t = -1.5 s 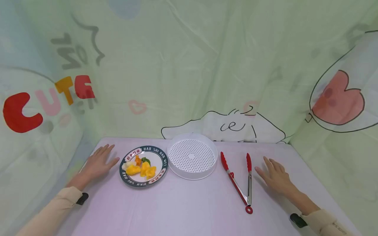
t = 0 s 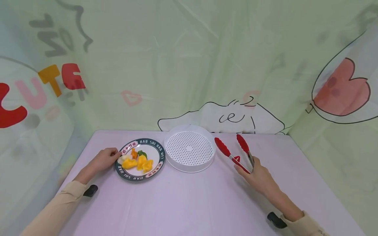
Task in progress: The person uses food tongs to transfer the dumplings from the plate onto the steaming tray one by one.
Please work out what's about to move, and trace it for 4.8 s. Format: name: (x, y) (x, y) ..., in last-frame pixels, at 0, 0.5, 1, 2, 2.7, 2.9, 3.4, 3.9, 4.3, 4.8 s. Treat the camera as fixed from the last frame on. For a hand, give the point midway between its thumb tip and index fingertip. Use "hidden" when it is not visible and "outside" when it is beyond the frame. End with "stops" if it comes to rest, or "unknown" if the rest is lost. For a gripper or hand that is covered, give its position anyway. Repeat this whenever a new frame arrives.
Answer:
red-tipped metal tongs: (243, 162) (229, 160) (203, 162) (169, 172) (169, 170) (169, 170) (173, 169) (181, 159) (190, 154) (202, 153)
yellow dumpling: (148, 165) (148, 165) (148, 165) (148, 165) (148, 165) (148, 164) (152, 160) (160, 150) (171, 142) (187, 143)
right hand: (253, 163) (237, 160) (213, 164) (180, 176) (180, 176) (180, 176) (183, 173) (193, 164) (202, 156) (214, 156)

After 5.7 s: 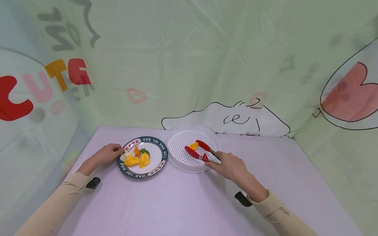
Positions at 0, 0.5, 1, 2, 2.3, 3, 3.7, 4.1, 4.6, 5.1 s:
red-tipped metal tongs: (207, 155) (207, 153) (186, 160) (164, 168) (165, 168) (165, 169) (167, 168) (176, 162) (192, 149) (196, 154)
yellow dumpling: (145, 160) (145, 160) (145, 160) (145, 160) (145, 160) (149, 163) (151, 160) (159, 152) (180, 140) (184, 148)
right hand: (220, 159) (219, 156) (198, 164) (176, 172) (176, 174) (176, 175) (179, 174) (189, 169) (206, 158) (208, 161)

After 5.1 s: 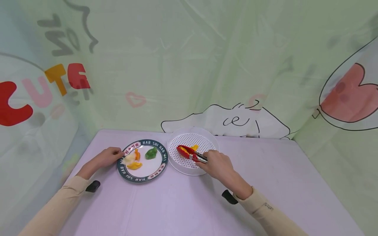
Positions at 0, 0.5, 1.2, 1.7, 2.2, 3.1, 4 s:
red-tipped metal tongs: (196, 156) (196, 155) (183, 154) (170, 157) (166, 159) (165, 160) (168, 156)
right hand: (208, 163) (208, 161) (195, 157) (181, 161) (180, 165) (179, 167) (182, 163)

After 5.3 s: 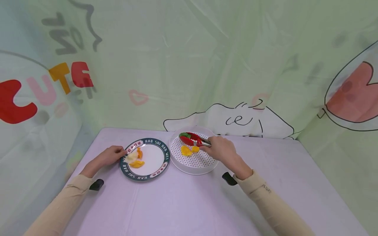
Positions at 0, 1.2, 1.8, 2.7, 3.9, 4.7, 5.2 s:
red-tipped metal tongs: (199, 141) (202, 140) (185, 148) (158, 170) (160, 170) (168, 160) (188, 152)
yellow dumpling: (137, 164) (137, 164) (137, 164) (137, 164) (140, 162) (146, 151) (169, 142)
right hand: (213, 149) (215, 148) (196, 153) (172, 177) (173, 175) (181, 166) (202, 158)

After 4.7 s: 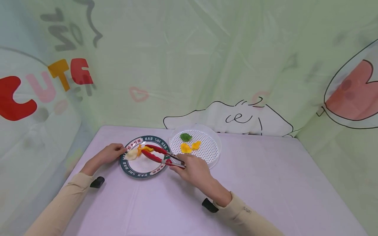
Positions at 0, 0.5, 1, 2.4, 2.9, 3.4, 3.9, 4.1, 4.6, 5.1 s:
red-tipped metal tongs: (168, 158) (188, 150) (197, 154) (203, 145) (189, 146) (168, 153) (159, 152) (159, 152) (159, 153) (159, 155)
yellow dumpling: (146, 149) (169, 140) (179, 148) (179, 152) stops
right hand: (181, 164) (202, 156) (210, 160) (218, 150) (201, 149) (181, 154) (172, 152) (171, 152) (171, 154) (173, 156)

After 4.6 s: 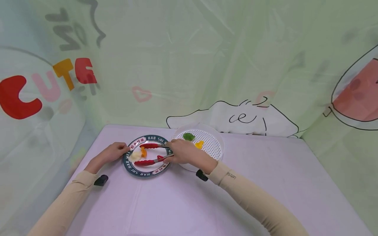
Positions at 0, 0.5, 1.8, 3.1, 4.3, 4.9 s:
red-tipped metal tongs: (161, 153) (162, 154) (165, 153) (194, 145) (205, 144) (202, 141)
white dumpling: (136, 155) (136, 155) (139, 153) (166, 137) (184, 142) (183, 142)
right hand: (174, 154) (176, 156) (178, 156) (209, 149) (220, 150) (216, 147)

